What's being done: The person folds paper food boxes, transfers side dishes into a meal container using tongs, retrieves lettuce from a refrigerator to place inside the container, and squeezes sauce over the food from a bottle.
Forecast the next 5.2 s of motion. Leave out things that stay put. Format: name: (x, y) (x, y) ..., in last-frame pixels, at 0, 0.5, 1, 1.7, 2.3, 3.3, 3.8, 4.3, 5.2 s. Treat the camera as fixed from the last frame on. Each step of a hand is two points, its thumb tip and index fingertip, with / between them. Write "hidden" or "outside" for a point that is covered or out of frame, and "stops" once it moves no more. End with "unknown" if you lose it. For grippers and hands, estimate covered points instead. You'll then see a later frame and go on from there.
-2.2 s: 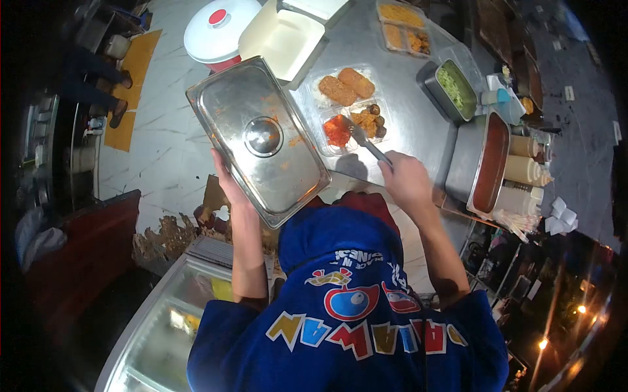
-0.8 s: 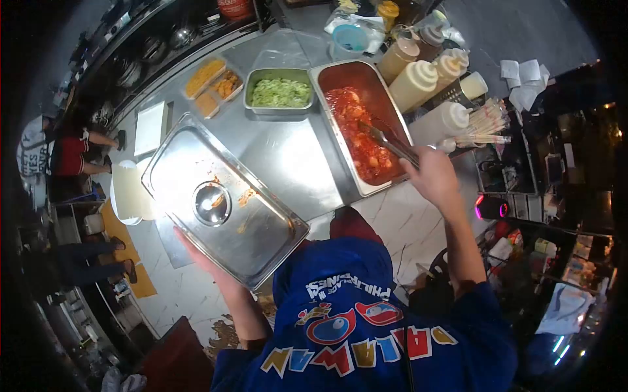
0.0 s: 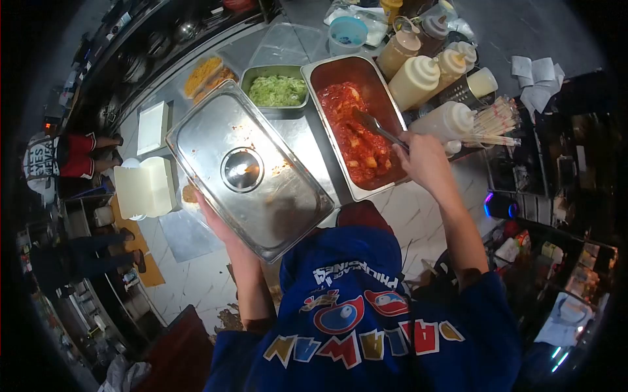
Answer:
stainless steel pan lid: (248, 171) (247, 178) (249, 180) (262, 185) (176, 288) (175, 248) (268, 99) (417, 183) (368, 128)
metal tongs: (381, 130) (367, 132) (363, 124) (336, 200) (213, 228) (247, 225) (370, 144) hidden hidden
portion of red kimchi: hidden hidden (340, 117) (289, 195) (196, 235) hidden hidden hidden hidden
left hand: (197, 194)/(211, 168) (197, 198)/(214, 171) (203, 200)/(221, 174) (212, 207)/(235, 182) (164, 314)/(166, 296) (155, 278)/(157, 258) (235, 193)/(252, 109) (360, 219)/(424, 189) (344, 143)/(381, 123)
right hand: (400, 147)/(405, 146) (384, 147)/(390, 145) (384, 136)/(392, 137) (367, 221)/(366, 213) (224, 234)/(232, 224) (271, 244)/(280, 237) (378, 163)/(386, 145) (472, 193)/(475, 179) (402, 217)/(398, 205)

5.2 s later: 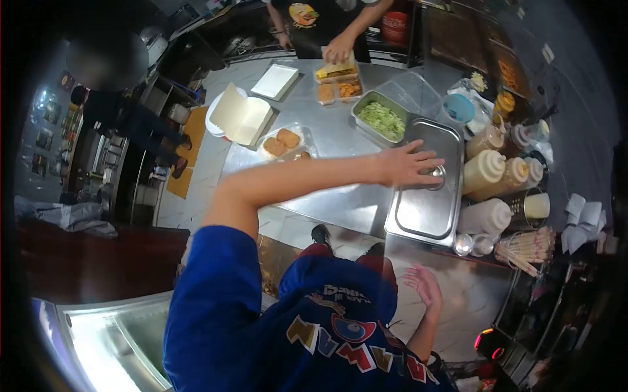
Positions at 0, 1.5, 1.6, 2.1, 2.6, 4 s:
glass refrigerator door: (118, 348) (118, 348) (118, 348) (134, 372) (127, 297) (150, 280)
left hand: (406, 182)/(439, 183) (228, 296)/(228, 294) (205, 349)/(205, 349) (193, 371)/(196, 383) (180, 361)/(180, 359) (166, 360)/(169, 360)
right hand: (410, 279)/(413, 269) (329, 247)/(333, 248) (319, 243)/(323, 243) (209, 303)/(207, 295) (152, 338)/(133, 309) (166, 334)/(164, 334)

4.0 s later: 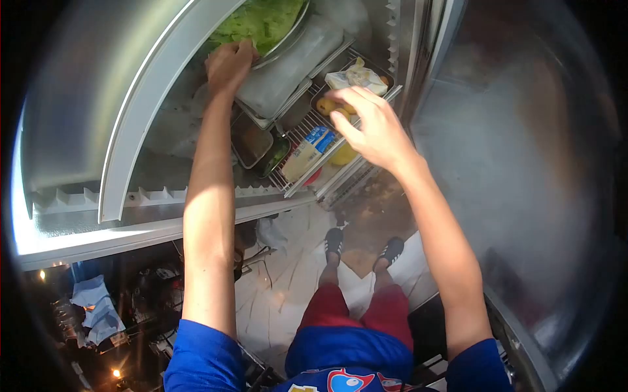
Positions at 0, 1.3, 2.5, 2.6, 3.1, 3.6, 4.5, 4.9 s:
left hand: (249, 45)/(251, 47) (247, 38)/(249, 20) (236, 34)/(218, 29) (235, 44)/(222, 41) (238, 55)/(231, 49) (230, 54)/(214, 56) (218, 28)/(206, 21) (258, 41)/(238, 32)
right hand: (336, 115)/(333, 96) (304, 144)/(302, 135) (324, 149)/(324, 141) (323, 144)/(323, 136) (323, 142)/(333, 121) (348, 256)/(352, 245) (309, 190)/(311, 174) (317, 213)/(319, 199)

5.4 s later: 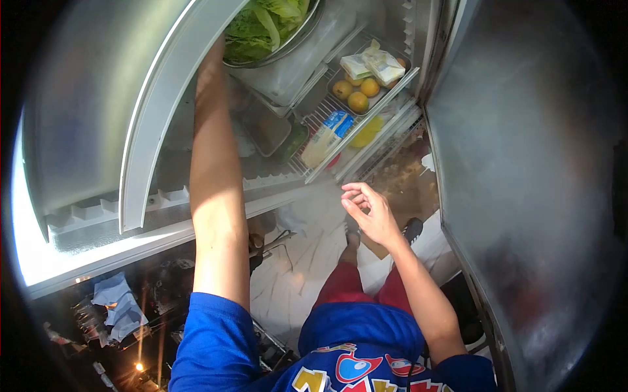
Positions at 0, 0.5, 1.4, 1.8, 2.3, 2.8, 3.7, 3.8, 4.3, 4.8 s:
glass refrigerator door: (525, 176) (525, 176) (525, 176) (525, 176) (525, 176) (525, 176) (525, 176) (525, 176) (594, 154) (417, 12)
green lettuce leaf: hidden hidden hidden hidden hidden hidden (358, 108) (372, 168) (356, 284) (382, 373)
left hand: (229, 17)/(217, 14) (220, 19)/(210, 18) (223, 21)/(213, 12) (247, 48)/(237, 36) (225, 31)/(215, 23) (244, 41)/(231, 22) (338, 124)/(328, 102) (353, 179)/(349, 161) (354, 278)/(359, 269) (388, 371)/(394, 369)
right hand: (344, 203)/(346, 189) (347, 208)/(348, 195) (347, 199)/(349, 185) (347, 201)/(348, 187) (341, 200)/(342, 186) (348, 203)/(348, 188) (401, 240)/(398, 232) (436, 275)/(433, 269) (495, 369)/(517, 345) (381, 385)/(393, 377)

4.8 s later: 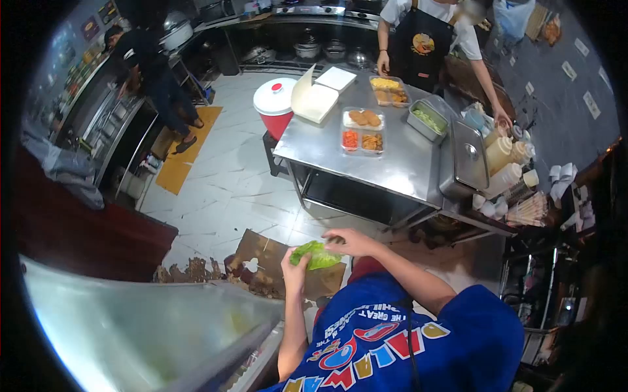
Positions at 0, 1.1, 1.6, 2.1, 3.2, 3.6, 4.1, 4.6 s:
green lettuce leaf: (316, 256) (369, 130) (359, 129) (364, 121) (378, 127) (378, 131) (380, 130) (369, 132)
left hand: (309, 254)/(306, 249) (330, 178)/(330, 174) (366, 140)/(363, 135) (370, 121)/(370, 118) (380, 131)/(378, 128) (380, 135)/(374, 132) (379, 139)/(374, 134) (372, 131)/(370, 134)
right hand: (326, 247)/(324, 238) (379, 139)/(383, 139) (375, 130)/(379, 124) (384, 127)/(386, 121) (381, 134)/(384, 127) stops

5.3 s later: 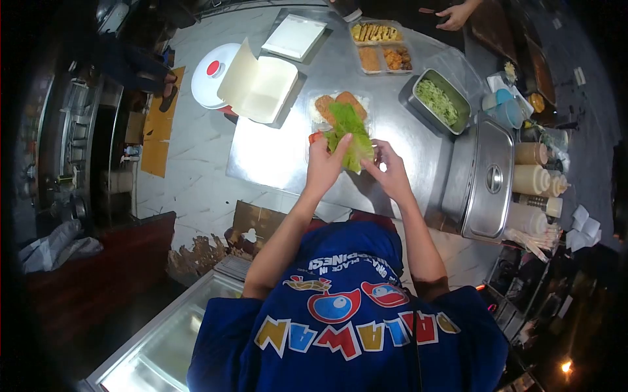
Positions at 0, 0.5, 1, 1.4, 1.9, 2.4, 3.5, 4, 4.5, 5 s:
glass refrigerator door: (162, 338) (162, 338) (162, 338) (162, 338) (162, 338) (162, 338) (167, 376) (162, 336) (170, 292) (170, 292)
left hand: (349, 136)/(348, 138) (360, 145)/(353, 142) (349, 151)/(341, 153) (349, 148)/(338, 152) (349, 157)/(341, 150) (339, 193)/(337, 187) (269, 381)/(262, 384) (224, 374)/(222, 373) (204, 382)/(204, 385) (214, 388)/(213, 391)
right hand: (363, 164)/(367, 156) (369, 162)/(367, 153) (365, 159)/(368, 152) (368, 161)/(370, 150) (367, 157)/(371, 154) (363, 160)/(366, 156) outside (160, 367)/(133, 347) (142, 313)/(121, 291) (135, 304)/(115, 281)

